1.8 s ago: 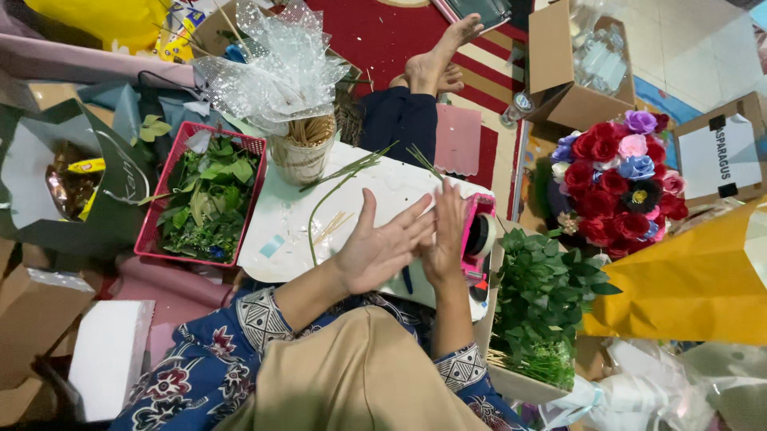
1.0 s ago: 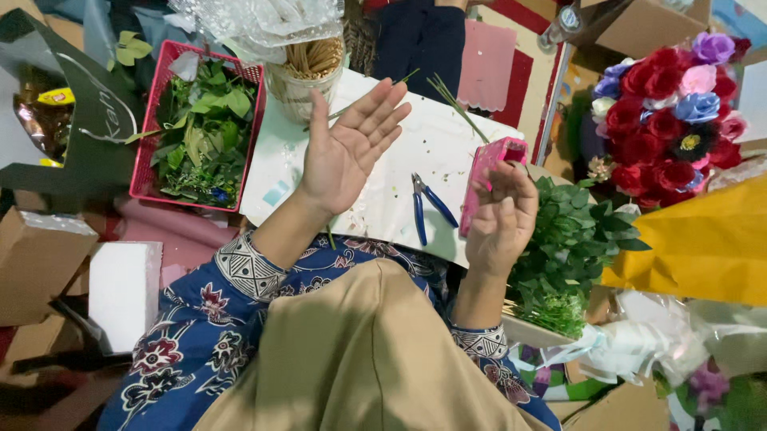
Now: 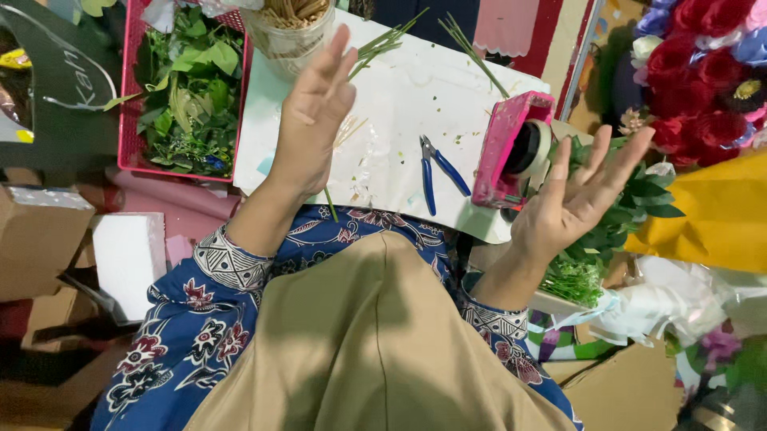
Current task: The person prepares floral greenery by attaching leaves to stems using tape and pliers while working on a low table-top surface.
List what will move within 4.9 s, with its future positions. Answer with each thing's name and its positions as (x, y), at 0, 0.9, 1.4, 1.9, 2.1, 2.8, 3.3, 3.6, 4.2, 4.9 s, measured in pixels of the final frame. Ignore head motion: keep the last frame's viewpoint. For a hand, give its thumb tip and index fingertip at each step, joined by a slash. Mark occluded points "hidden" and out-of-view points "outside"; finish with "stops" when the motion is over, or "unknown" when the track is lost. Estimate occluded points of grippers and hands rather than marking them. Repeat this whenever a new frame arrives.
left hand: (350, 90)/(338, 36) (391, 170)/(390, 138) (371, 183)/(350, 104) (365, 153)/(361, 126) (375, 156)/(378, 141) (198, 71)/(207, 66) (217, 76)/(226, 71) (228, 80)/(237, 74) (230, 80)/(244, 72) (338, 147)/(361, 127)
right hand: (566, 159)/(645, 149) (479, 174)/(486, 154) (470, 165)/(496, 132) (496, 164)/(509, 143) (449, 172)/(459, 176) (439, 185)/(438, 187) (430, 194)/(425, 190) (432, 192)/(427, 191) (431, 190)/(428, 189) (456, 187)/(453, 181)

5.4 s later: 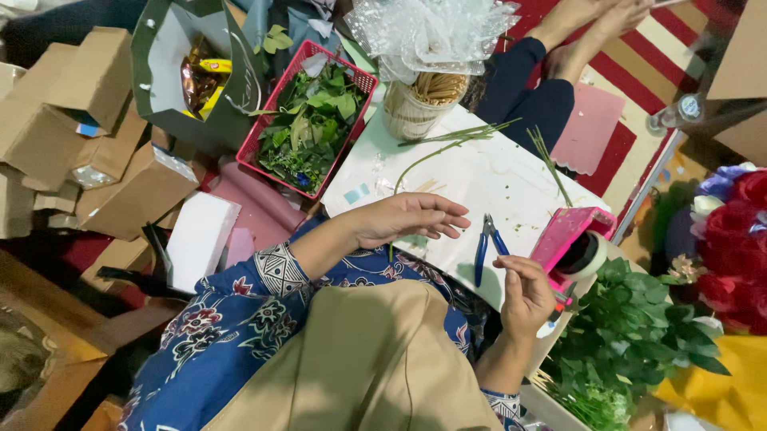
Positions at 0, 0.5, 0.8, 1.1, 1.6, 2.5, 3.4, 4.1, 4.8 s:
left hand: (442, 215)/(465, 210) (442, 217)/(465, 214) (440, 210)/(462, 209) (436, 193)/(449, 190) (493, 220)/(497, 134) (440, 149)/(403, 58) (399, 166)/(364, 84) (415, 173)/(396, 96) (418, 163)/(412, 128)
right hand: (510, 269)/(506, 263) (525, 270)/(523, 261) (516, 264)/(511, 257) (552, 250)/(576, 225) (495, 190)/(556, 130) (650, 248)/outside (615, 290)/(655, 267) (599, 290)/(659, 261) (651, 292)/(687, 269)

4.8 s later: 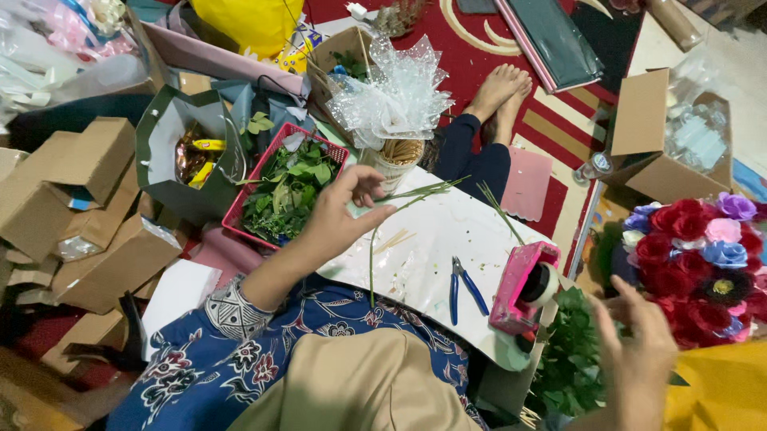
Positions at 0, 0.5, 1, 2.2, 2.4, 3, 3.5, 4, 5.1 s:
left hand: (391, 209)/(383, 181) (404, 216)/(406, 191) (424, 272)/(435, 247) (419, 281)/(430, 275) (416, 261)/(425, 235) (416, 235)/(429, 219) (424, 256)/(434, 256) (413, 250)/(422, 249) (371, 232)/(378, 227)
right hand: (597, 305)/(619, 282) (564, 268)/(565, 278) (552, 283)/(562, 272) (506, 291)/(510, 275) (500, 290)/(503, 274) (511, 289)/(512, 277) (499, 286)/(504, 270) (482, 275)/(486, 257) (482, 269)/(480, 261)

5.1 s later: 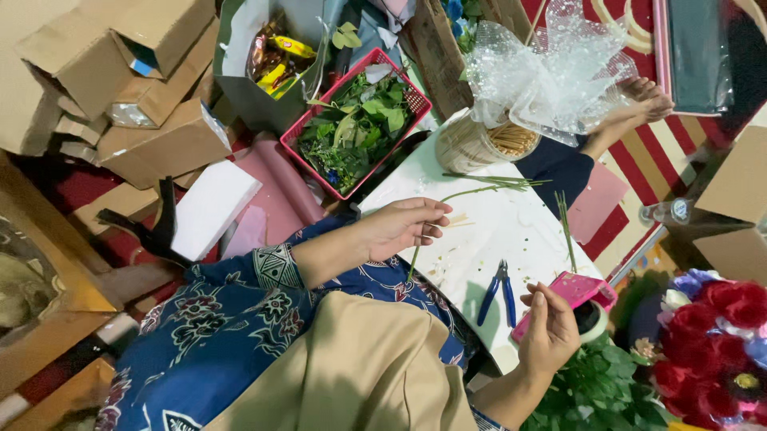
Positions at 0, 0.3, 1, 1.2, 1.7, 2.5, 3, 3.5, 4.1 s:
small light-green sprig: hidden hidden hidden hidden hidden (439, 151) (456, 202) (455, 213) (445, 230)
left hand: (441, 215)/(448, 210) (410, 180)/(416, 174) (358, 82)/(366, 88) (355, 82)/(361, 89) (377, 93)/(382, 80) (437, 160)/(435, 149) (450, 209)/(456, 188) (451, 205)/(460, 183) (455, 236)/(474, 207)
right hand: (541, 296)/(542, 286) (537, 291)/(536, 282) (543, 302)/(544, 292) (547, 308)/(548, 298) (546, 305)/(547, 294) (462, 227)/(467, 209) (454, 232)/(461, 226) (459, 233)/(467, 226) (469, 245)/(474, 242)

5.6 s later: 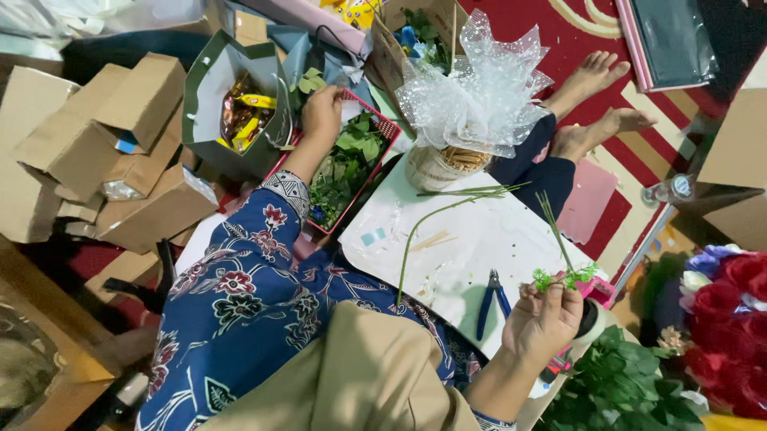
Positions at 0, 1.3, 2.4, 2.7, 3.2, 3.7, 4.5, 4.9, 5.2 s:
small light-green sprig: (558, 281) (479, 267) (461, 230) (435, 217) (470, 242) (503, 285) stops
bunch of thin green stems: (465, 192) (465, 192) (465, 192) (465, 192) (465, 192) (465, 192) (465, 192) (487, 199) (481, 203)
left hand: (336, 100)/(342, 96) (479, 270)/(477, 260) (469, 233)/(470, 223) (441, 219)/(440, 208) (443, 259)/(441, 224) (456, 286)/(474, 242) (472, 195)/(477, 194) (466, 202)/(480, 193) (471, 207)/(484, 193)
right hand: (556, 287)/(566, 291) (478, 298)/(493, 282) (481, 295)/(505, 278) (498, 299)/(516, 285) (472, 301)/(513, 285) (479, 304)/(504, 290) stops

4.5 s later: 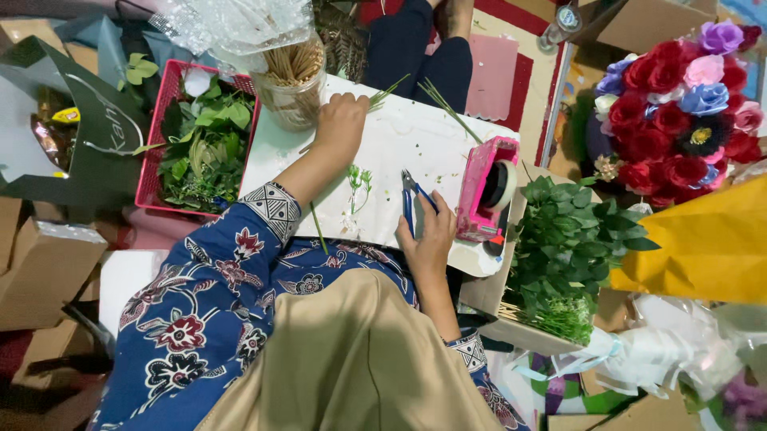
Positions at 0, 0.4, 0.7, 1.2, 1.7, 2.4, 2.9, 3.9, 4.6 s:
blue-handled cutting pliers: (413, 199) (413, 199) (413, 199) (423, 202) (440, 182) (437, 190) (442, 193) (416, 194) (390, 180)
bunch of thin green stems: (369, 105) (368, 113) (365, 119) (361, 106) (369, 151) (388, 180) (388, 183) (362, 172) (370, 160)
left hand: (356, 115)/(359, 113) (350, 125)/(358, 109) (357, 128)/(363, 107) (367, 105)/(368, 90) (383, 138)/(391, 129) (397, 189)/(397, 177) (393, 187)/(395, 189) (372, 157)/(375, 161) (380, 153)/(382, 154)
right hand: (402, 219)/(420, 196) (402, 218)/(421, 196) (402, 219)/(420, 196) (416, 221)/(431, 196) (422, 196)/(429, 169) (419, 201)/(424, 177) (424, 205)/(427, 182) (420, 195)/(411, 176) (385, 184)/(385, 165)

